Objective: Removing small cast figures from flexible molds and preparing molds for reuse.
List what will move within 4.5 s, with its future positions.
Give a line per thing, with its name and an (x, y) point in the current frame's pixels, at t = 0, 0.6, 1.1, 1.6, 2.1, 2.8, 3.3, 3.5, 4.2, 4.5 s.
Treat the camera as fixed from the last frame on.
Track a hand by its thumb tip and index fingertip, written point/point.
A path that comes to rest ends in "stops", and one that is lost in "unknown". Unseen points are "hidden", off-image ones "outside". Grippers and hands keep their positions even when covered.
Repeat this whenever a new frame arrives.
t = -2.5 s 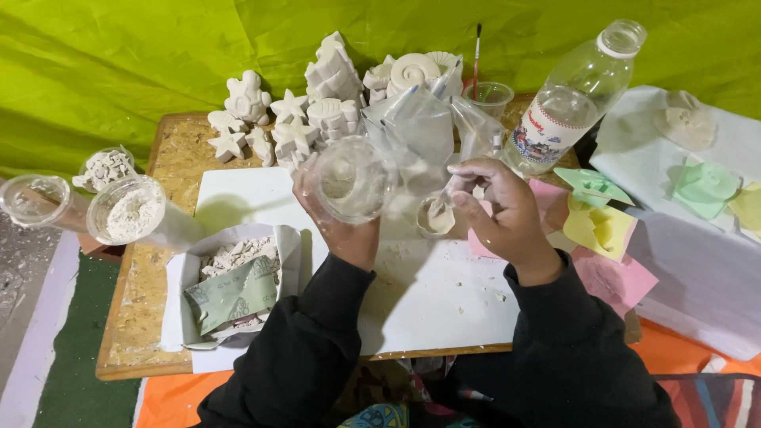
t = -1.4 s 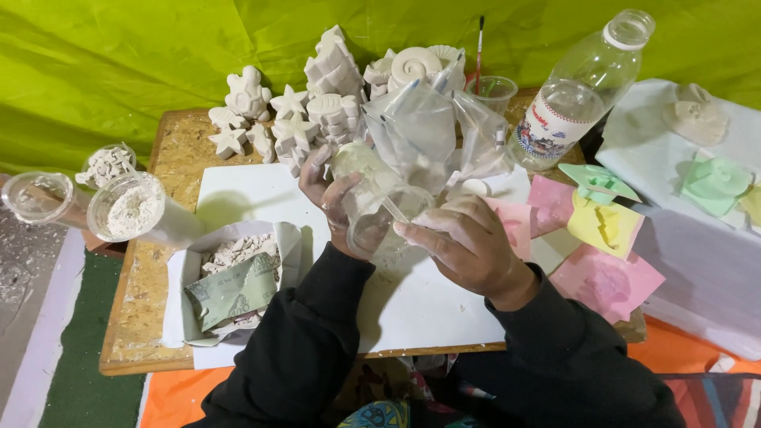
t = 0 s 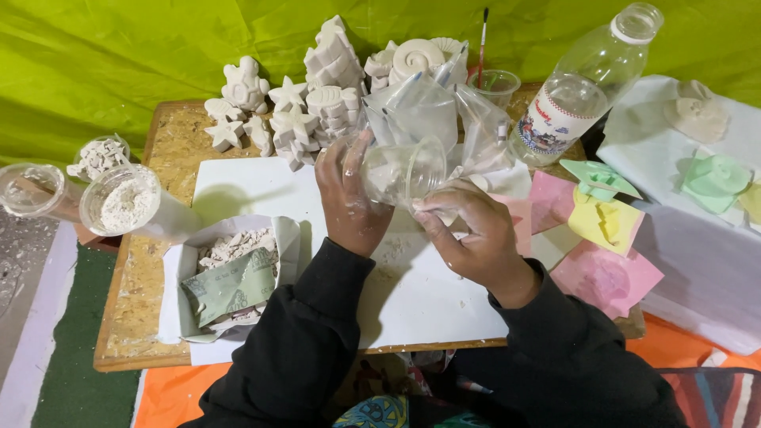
clear plastic cup with plaster powder: (402, 174) (411, 191) (399, 174) (375, 150) (374, 149) (392, 164) (364, 162) (357, 161) stops
small plastic spoon: (414, 200) (438, 182) (449, 153) (486, 162) (464, 193) (481, 171) (458, 180) (444, 191) (440, 200) (437, 205)
left hand: (405, 168)/(368, 132) (405, 173)/(392, 134) (411, 173)/(361, 128) (386, 180)/(336, 131) (393, 173)/(342, 139) (404, 197)/(362, 145) (399, 182)/(335, 152) (413, 179)/(311, 154) (449, 241)/(414, 170) (444, 246)/(427, 198)
right hand: (423, 208)/(419, 206) (460, 168)/(461, 167) (507, 140)/(510, 139) (556, 135)/(559, 127) (483, 185)/(486, 177) (551, 189)/(565, 181) (455, 175)/(473, 141) (448, 179)/(443, 176) (445, 189)/(434, 188) (440, 194)/(434, 197)

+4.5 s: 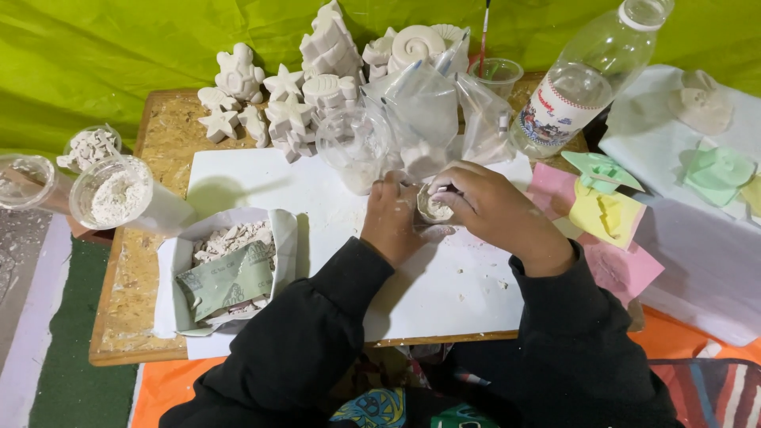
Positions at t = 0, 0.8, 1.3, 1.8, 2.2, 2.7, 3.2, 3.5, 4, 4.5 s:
small plaster-coated mixing cup: (435, 202) (422, 205) (421, 199) (425, 201) (424, 201) (426, 201) (423, 199) stops
left hand: (444, 237)/(427, 188) (447, 222)/(436, 194) (443, 220)/(430, 194) (447, 218)/(431, 194) (446, 220)/(431, 192) (446, 216)/(431, 184) (445, 220)/(433, 186) (444, 214)/(427, 183) stops
right hand: (441, 184)/(434, 187) (437, 197)/(429, 196) (439, 190)/(430, 188) (439, 184)/(433, 181) (436, 180)/(433, 179) (450, 177)/(450, 174) (442, 190)/(438, 191) (448, 180)/(445, 179) stops

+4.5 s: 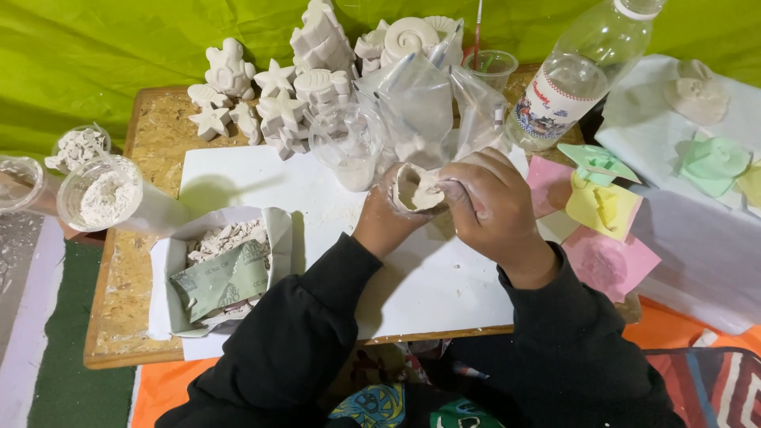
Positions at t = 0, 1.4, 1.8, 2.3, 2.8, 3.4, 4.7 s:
small plaster-coated mixing cup: (416, 189) (425, 198) (430, 200) (429, 201) (423, 197) stops
left hand: (442, 209)/(421, 177) (446, 218)/(431, 180) (449, 224)/(435, 185) (446, 219)/(433, 182) stops

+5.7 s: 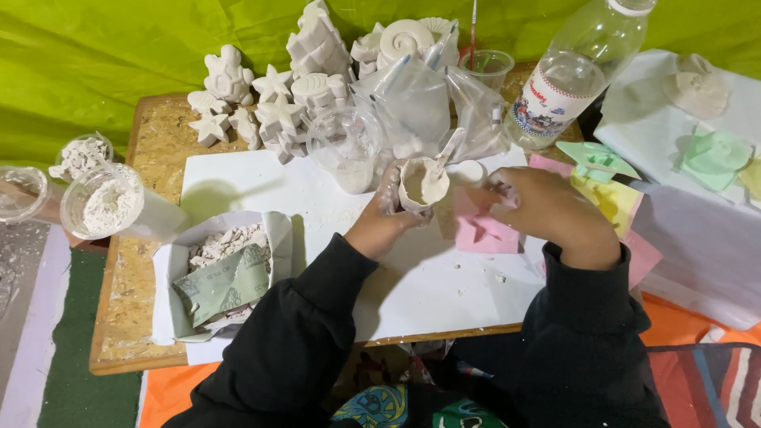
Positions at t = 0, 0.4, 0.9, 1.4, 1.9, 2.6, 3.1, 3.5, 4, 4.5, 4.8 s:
small plastic spoon: (445, 155) (461, 194) (463, 218) (458, 226) (456, 232) (461, 239) (466, 238) (468, 244) (467, 238) (474, 233) (476, 238)
small plaster-coated mixing cup: (422, 184) (426, 203) (428, 216) (429, 219) (430, 221) (437, 225) (438, 225) (438, 223) stops
pink star mold: (486, 222) (445, 250) stops
left hand: (424, 218)/(422, 164) (412, 224)/(421, 183) (419, 227)/(428, 192) (409, 225)/(432, 193) (429, 229)/(439, 201) (422, 220)/(436, 199) (416, 221)/(440, 199) (420, 218)/(438, 197) (422, 215)/(442, 195) (419, 211)/(441, 193) (422, 216)/(440, 194)
right hand: (499, 209)/(495, 190) (489, 218)/(469, 184) (481, 227)/(468, 217) (470, 232)/(464, 232) (477, 237)/(471, 240) (478, 240)/(466, 249) (481, 239)/(469, 250) (489, 244)/(479, 254) (485, 238)/(472, 248) (491, 236)/(480, 245) (491, 240)/(487, 245)

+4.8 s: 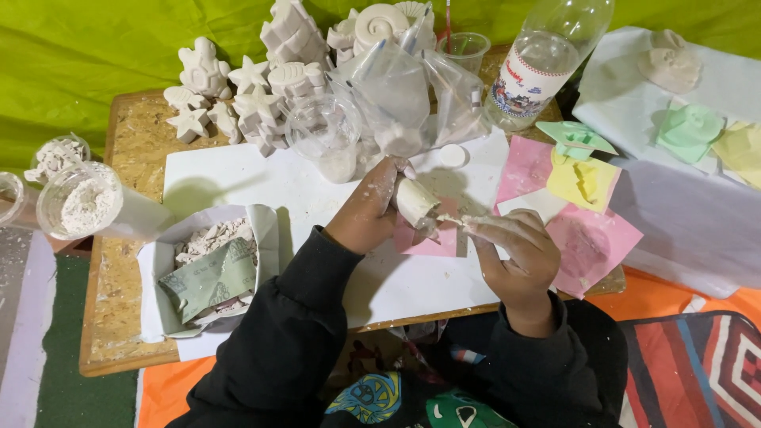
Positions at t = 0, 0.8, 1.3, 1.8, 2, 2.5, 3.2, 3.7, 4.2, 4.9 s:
small plaster-coated mixing cup: (417, 203) (421, 206) (419, 207) (413, 200) (414, 200) (410, 194) (406, 189) (405, 189) (405, 188) (416, 201)
left hand: (401, 203)/(417, 178) (398, 198)/(418, 178) (399, 192)/(418, 175) (403, 196)/(414, 171) (411, 199)/(415, 172) (414, 202)/(406, 167) (391, 190)/(398, 159) (392, 192)/(399, 160) (383, 189)/(398, 158) (390, 199)/(414, 169)
right hand: (470, 222)/(467, 228) (466, 229)/(453, 242) (466, 231)/(452, 240) (479, 223)/(467, 229) (481, 225)/(475, 228) (472, 225)/(467, 217) (460, 228)/(457, 220) (457, 227)/(449, 218) (474, 225)/(477, 216) (475, 217)/(468, 222)

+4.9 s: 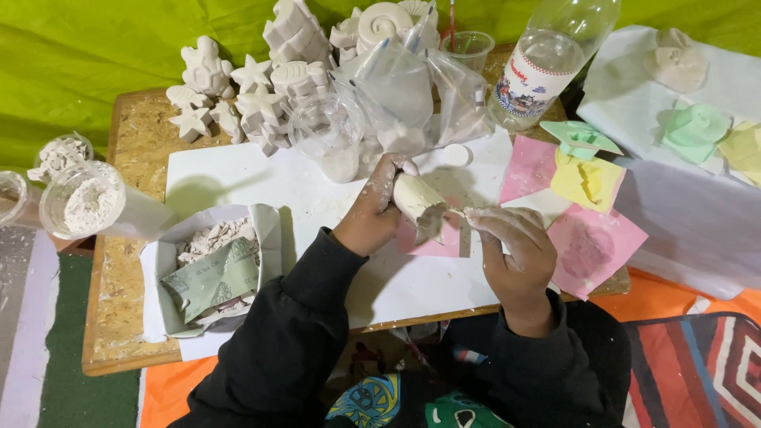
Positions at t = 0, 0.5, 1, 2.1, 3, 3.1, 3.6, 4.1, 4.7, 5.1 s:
small plastic spoon: (459, 213) (453, 220) (459, 225) (456, 228) (451, 231) (451, 230) (449, 228) (450, 229) (458, 223) (458, 220)
small plaster-coated mixing cup: (419, 201) (423, 209) (425, 212) (418, 203) (407, 190) (407, 190) (405, 190) (405, 191) (409, 192) (415, 200)
left hand: (392, 199)/(416, 169) (402, 194)/(420, 177) (403, 193)/(422, 180) (403, 193)/(412, 175) (388, 185)/(400, 158) (387, 186)/(400, 158) (382, 190)/(399, 161) (380, 189)/(397, 158) (387, 194)/(403, 167) (391, 198)/(412, 171)
right hand: (477, 217)/(470, 222) (469, 223)/(453, 232) (484, 224)/(469, 236) (485, 227)/(476, 239) (474, 232)/(460, 243) (475, 231)/(462, 242) (473, 230)/(460, 241) (474, 229)/(464, 240) (494, 232)/(487, 239) (478, 223)/(470, 231)

